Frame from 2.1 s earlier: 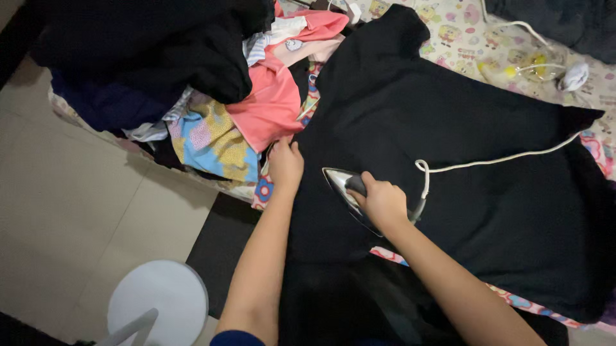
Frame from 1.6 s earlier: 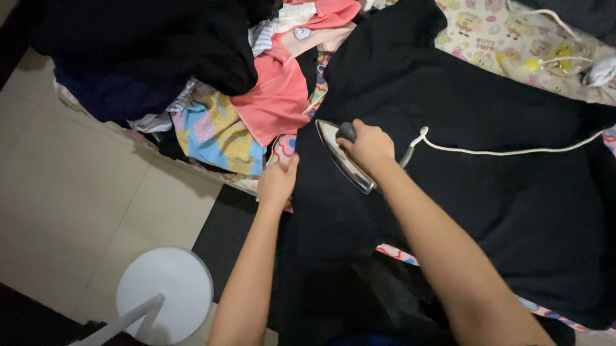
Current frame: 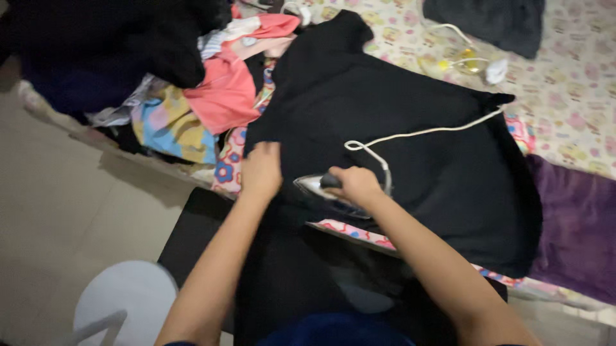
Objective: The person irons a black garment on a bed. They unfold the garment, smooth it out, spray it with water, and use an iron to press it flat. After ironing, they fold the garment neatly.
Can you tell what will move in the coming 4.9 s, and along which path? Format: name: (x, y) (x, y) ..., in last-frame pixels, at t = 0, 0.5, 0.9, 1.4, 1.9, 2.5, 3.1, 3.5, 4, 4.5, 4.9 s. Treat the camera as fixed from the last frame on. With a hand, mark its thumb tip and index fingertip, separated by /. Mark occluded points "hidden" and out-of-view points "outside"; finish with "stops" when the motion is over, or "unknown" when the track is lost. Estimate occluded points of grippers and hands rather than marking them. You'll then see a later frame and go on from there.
clothes iron with white cord: (329, 192) (412, 224) (334, 185) (318, 128) (459, 177) (414, 225) (414, 219) (445, 248) outside (590, 240) (582, 234)
black T-shirt: (385, 149) (385, 163) stops
left hand: (272, 161)/(273, 149) (340, 185)/(337, 157) (294, 169)/(274, 146) (298, 168)/(277, 149) (348, 174)/(338, 145) (344, 176)/(338, 152) (374, 194)/(372, 168) (391, 216)/(394, 188) (460, 230)/(467, 202) (461, 243)/(474, 221) (452, 242)/(464, 220)
right hand: (324, 192)/(334, 179) (409, 226)/(420, 215) (329, 187)/(340, 176) (307, 121)/(323, 114) (456, 164)/(478, 165) (411, 230)/(419, 222) (418, 223)/(424, 214) (443, 252)/(450, 238) outside (591, 254)/(594, 257) (568, 248)/(588, 250)

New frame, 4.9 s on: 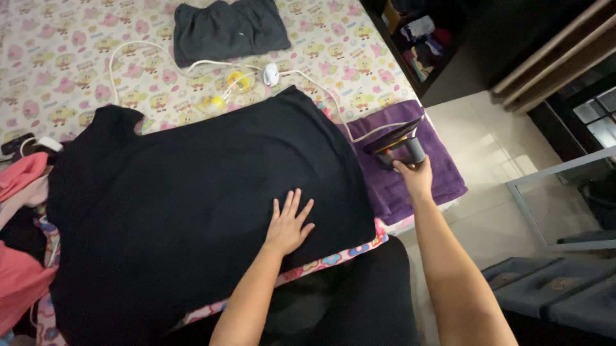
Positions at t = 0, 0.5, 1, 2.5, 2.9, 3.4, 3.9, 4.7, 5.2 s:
black T-shirt: (207, 211) (207, 211) (207, 211) (204, 198) (199, 183) (202, 178) (206, 181) (224, 176) (206, 181)
left hand: (312, 225)/(310, 199) (278, 219)/(264, 195) (269, 225)/(256, 200) (45, 309)/(50, 301) (31, 223)/(17, 222) (56, 251)/(49, 262) (78, 291)/(76, 306) (72, 298)/(73, 301) (50, 303)/(51, 306)
right hand: (396, 163)/(409, 154) (402, 163)/(428, 148) (343, 206)/(344, 196) (364, 192)/(360, 181) (347, 160)/(354, 151) (310, 170)/(309, 154) (298, 204)/(294, 176) (308, 205)/(310, 175) (344, 181)/(361, 161)

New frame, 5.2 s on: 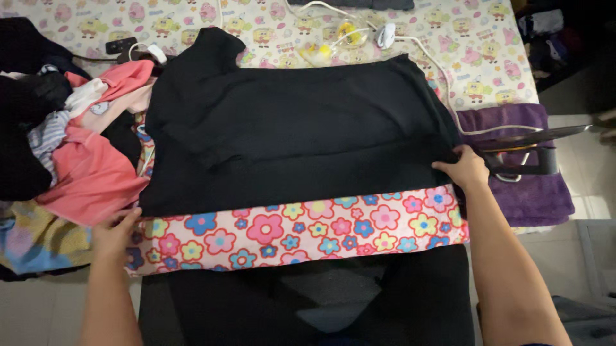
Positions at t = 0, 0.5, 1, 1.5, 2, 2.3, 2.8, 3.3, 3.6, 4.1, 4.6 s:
black T-shirt: (298, 133) (299, 129) (302, 133) (302, 133) (302, 137) (305, 139) (310, 164) (312, 167) (307, 169) (301, 161) (306, 162)
left hand: (138, 211)/(135, 214) (137, 211)/(135, 213) (273, 201)/(266, 176) (237, 214)/(221, 185) (200, 222)/(197, 189) (192, 208)/(189, 182) (180, 234)/(182, 211) (196, 257)/(182, 222) (226, 226)/(198, 204) (234, 194)/(203, 173) (243, 198)/(199, 167)
right hand: (433, 169)/(457, 152) (448, 177)/(465, 152) (329, 185)/(324, 171) (356, 201)/(358, 169) (412, 191)/(405, 167) (418, 188)/(413, 165) (439, 219)/(426, 195) (432, 227)/(425, 200) (320, 208)/(315, 194) (230, 166)/(235, 154) (233, 164)/(238, 150)

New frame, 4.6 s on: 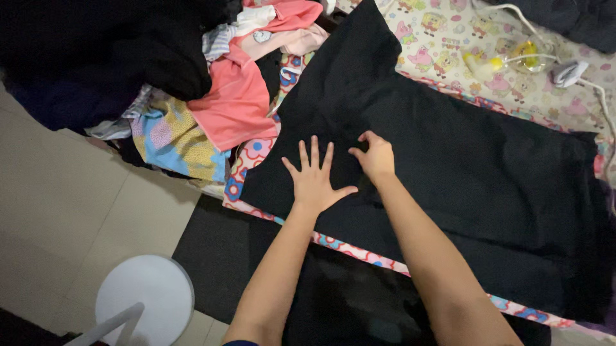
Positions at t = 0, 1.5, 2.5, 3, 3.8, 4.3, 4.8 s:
black T-shirt: (424, 183) (430, 188) (408, 190) (408, 190) (408, 190) (408, 190) (416, 193)
left hand: (355, 190)/(328, 142) (278, 183)/(273, 155) (410, 231)/(415, 199) (472, 206)/(481, 176) (505, 187)/(515, 154) (449, 173)/(465, 143) (297, 92)/(288, 79)
right hand: (351, 151)/(362, 140) (326, 239)/(319, 217) (517, 261)/(556, 246) (553, 174)/(558, 145) (490, 165)/(508, 144) (534, 185)/(562, 165) (534, 174)/(556, 149)

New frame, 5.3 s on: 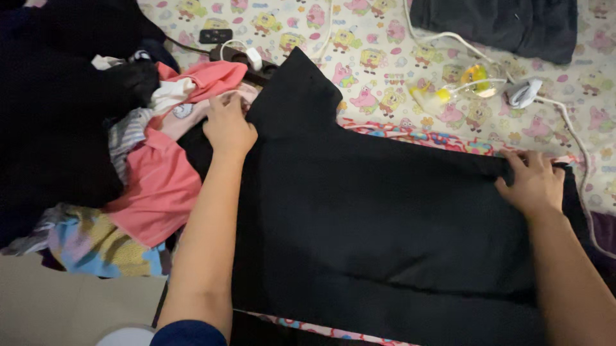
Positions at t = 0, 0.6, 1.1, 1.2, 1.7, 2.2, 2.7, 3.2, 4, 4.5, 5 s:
black T-shirt: (385, 231) (379, 233) (372, 254) (371, 254) (398, 265) (389, 270) (395, 272) (359, 250) stops
pink floral cloth: (433, 140) (433, 140) (433, 140) (433, 140) (433, 140) (433, 140) (433, 140) (433, 140) (353, 137) (346, 141) (375, 141)
coral pink garment: (154, 190) (154, 190) (154, 190) (154, 190) (154, 190) (154, 190) (154, 190) (142, 186) (144, 195) (130, 203) (130, 203)
left hand: (247, 126)/(238, 99) (245, 109)/(245, 104) (219, 188)/(219, 180) (219, 199)/(220, 191) (263, 163)/(246, 144) (229, 225)/(253, 214) (224, 169)/(237, 156) (203, 168)/(198, 158) (189, 249)/(184, 226) (198, 250)/(187, 231) (197, 252)/(192, 227)
right hand: (498, 184)/(505, 151) (523, 197)/(518, 184) (537, 259)/(529, 246) (531, 269)/(522, 252) (515, 280)/(501, 247) (411, 236)/(413, 223) (272, 246)/(262, 225) (268, 244)/(254, 218) (208, 194)/(211, 181) (207, 172)/(218, 166) (212, 130)/(211, 109)

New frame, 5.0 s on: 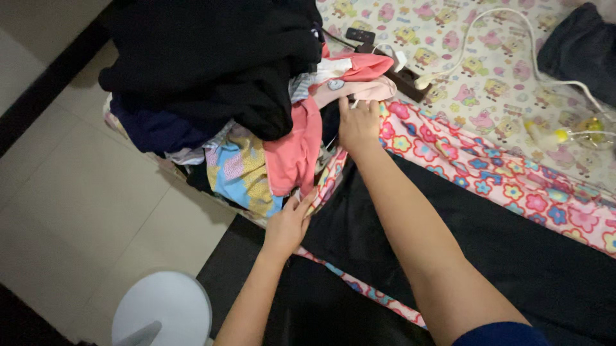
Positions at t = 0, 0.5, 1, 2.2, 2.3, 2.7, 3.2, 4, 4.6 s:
black T-shirt: (462, 255) (462, 255) (462, 255) (481, 275) (477, 273) (478, 273) (495, 291) stops
pink floral cloth: (481, 168) (483, 171) (482, 171) (483, 183) stops
left hand: (309, 215)/(315, 190) (308, 214)/(314, 190) (312, 208)/(314, 197) (330, 134)/(326, 135) (334, 131)/(324, 136) (340, 143)/(330, 143) (422, 212)/(428, 193) (499, 275)/(512, 246) (479, 251)/(486, 233)
right hand: (346, 119)/(348, 102) (376, 111)/(389, 92) (384, 109)/(377, 102) (357, 197)/(360, 166) (351, 195)/(356, 163) (364, 188)/(365, 162) (513, 254)/(535, 233) (500, 262)/(519, 241) (561, 279)/(609, 268)

